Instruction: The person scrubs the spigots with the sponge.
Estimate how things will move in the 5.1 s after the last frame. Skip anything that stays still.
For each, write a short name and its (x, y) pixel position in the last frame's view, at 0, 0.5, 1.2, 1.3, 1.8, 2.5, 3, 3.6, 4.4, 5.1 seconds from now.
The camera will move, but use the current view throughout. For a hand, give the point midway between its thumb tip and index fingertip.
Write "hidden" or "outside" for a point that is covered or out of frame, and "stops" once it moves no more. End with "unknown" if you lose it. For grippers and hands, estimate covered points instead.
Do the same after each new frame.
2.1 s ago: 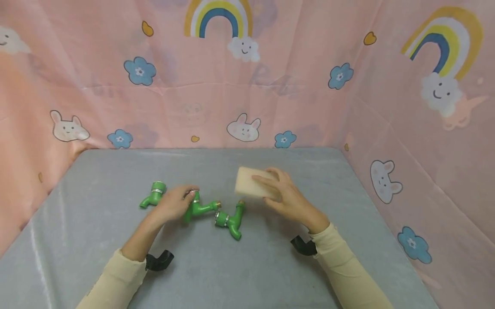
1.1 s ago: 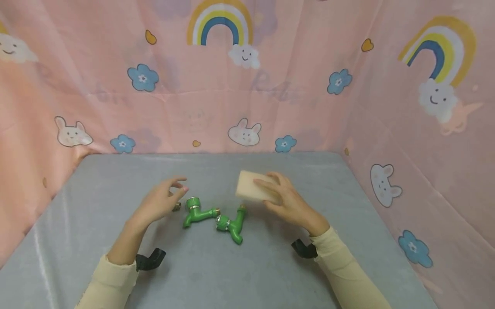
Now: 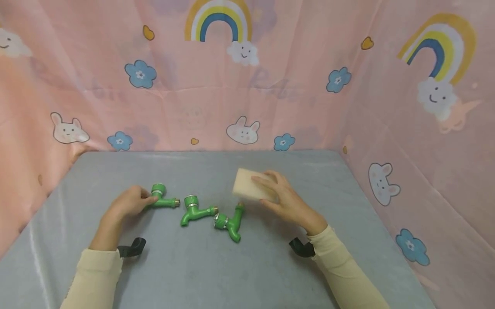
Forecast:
cream rectangular sponge: (254, 185) (255, 183) (243, 188) (240, 189) (240, 193) (241, 188) (247, 185) stops
green spigot with chrome cap: (160, 200) (159, 187) (200, 186) (206, 188) (213, 189) (205, 186) (204, 184) (208, 185) (219, 200) (219, 202)
left hand: (163, 202) (166, 185) (205, 185) (210, 188) (217, 192) (211, 187) (208, 186) (211, 185) (223, 196) (225, 197)
right hand: (263, 189) (265, 187) (253, 194) (251, 196) (249, 198) (252, 194) (258, 192) (253, 191) (255, 190) (257, 189)

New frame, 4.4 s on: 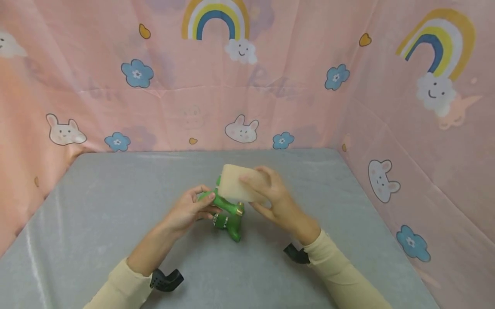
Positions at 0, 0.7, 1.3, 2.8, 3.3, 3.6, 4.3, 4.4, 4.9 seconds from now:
cream rectangular sponge: (242, 183) (244, 181) (245, 183) (247, 191) (245, 192) (248, 189) (241, 189) (243, 189) (254, 182)
green spigot with chrome cap: (218, 199) (218, 202) (214, 202) (213, 196) (214, 196) (215, 193) (213, 193) (214, 193) (210, 188)
left hand: (223, 195) (224, 196) (221, 194) (222, 202) (224, 203) (222, 197) (224, 193) (223, 193) (216, 188)
right hand: (254, 189) (256, 188) (257, 191) (258, 197) (256, 195) (259, 193) (253, 194) (255, 194) (264, 187)

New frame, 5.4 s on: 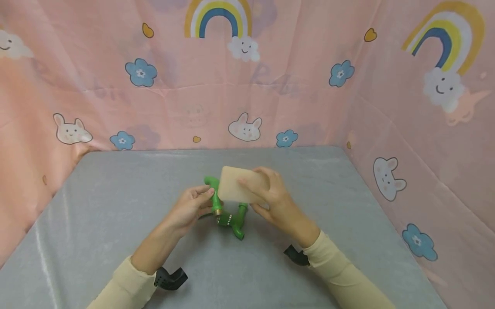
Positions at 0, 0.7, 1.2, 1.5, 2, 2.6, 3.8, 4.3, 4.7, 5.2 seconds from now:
cream rectangular sponge: (241, 185) (254, 180) (246, 180) (254, 177) (248, 188) (254, 182) (248, 181) (261, 173) (246, 184) (258, 183)
green spigot with chrome cap: (216, 193) (213, 185) (214, 186) (211, 181) (219, 189) (224, 194) (221, 195) (221, 193) (225, 201) (215, 194)
left hand: (224, 189) (221, 185) (225, 183) (220, 180) (227, 190) (228, 191) (227, 190) (226, 191) (230, 197) (224, 193)
right hand: (255, 191) (265, 185) (257, 188) (264, 183) (258, 192) (265, 185) (260, 188) (272, 180) (259, 189) (268, 189)

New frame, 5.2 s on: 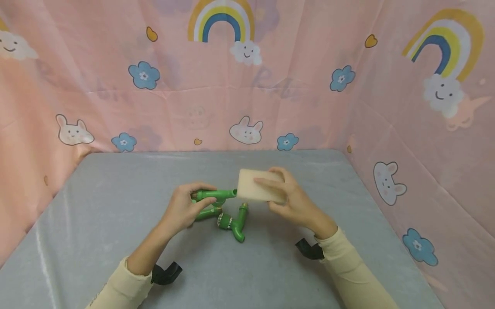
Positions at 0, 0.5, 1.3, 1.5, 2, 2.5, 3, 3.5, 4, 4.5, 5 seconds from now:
cream rectangular sponge: (259, 185) (248, 194) (245, 191) (247, 193) (255, 193) (257, 188) (250, 188) (255, 180) (258, 182) (247, 187) (248, 183)
green spigot with chrome cap: (217, 196) (217, 198) (215, 197) (218, 193) (221, 193) (227, 199) (230, 203) (230, 201) (232, 203) (237, 208) (229, 202)
left hand: (225, 196) (228, 199) (229, 200) (228, 199) (230, 201) (228, 195) (230, 203) (230, 204) (233, 208) (237, 212) (230, 194)
right hand: (269, 191) (258, 200) (256, 195) (257, 197) (264, 195) (266, 191) (260, 194) (264, 187) (267, 188) (256, 193) (258, 187)

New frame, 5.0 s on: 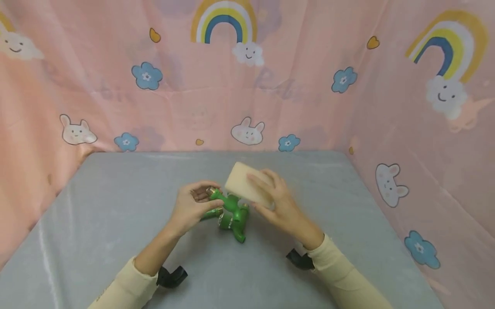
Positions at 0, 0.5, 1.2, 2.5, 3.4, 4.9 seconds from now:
cream rectangular sponge: (248, 184) (241, 190) (236, 196) (257, 184) (257, 178) (257, 177)
green spigot with chrome cap: (230, 203) (215, 186) (207, 181) (213, 186) (216, 184) (231, 208)
left hand: (230, 194) (214, 177) (204, 173) (218, 180) (222, 180) (238, 196)
right hand: (259, 187) (251, 196) (244, 203) (267, 190) (267, 186) (268, 184)

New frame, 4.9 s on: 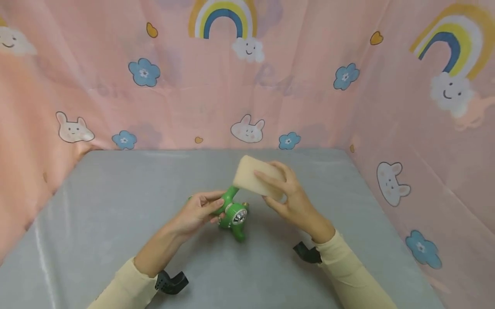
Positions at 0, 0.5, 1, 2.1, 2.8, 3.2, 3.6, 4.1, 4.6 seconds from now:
cream rectangular sponge: (258, 177) (256, 178) (260, 176) (262, 180) (251, 180) (260, 173) (263, 170) (250, 180) (270, 167)
green spigot with chrome cap: (230, 208) (228, 207) (225, 200) (225, 194) (225, 204) (223, 197) (218, 192) (213, 193) (214, 185)
left hand: (237, 195) (236, 196) (236, 196) (232, 194) (233, 195) (235, 198) (230, 190) (232, 194) (220, 188)
right hand: (268, 183) (265, 186) (269, 184) (272, 182) (262, 187) (269, 181) (270, 179) (260, 188) (278, 172)

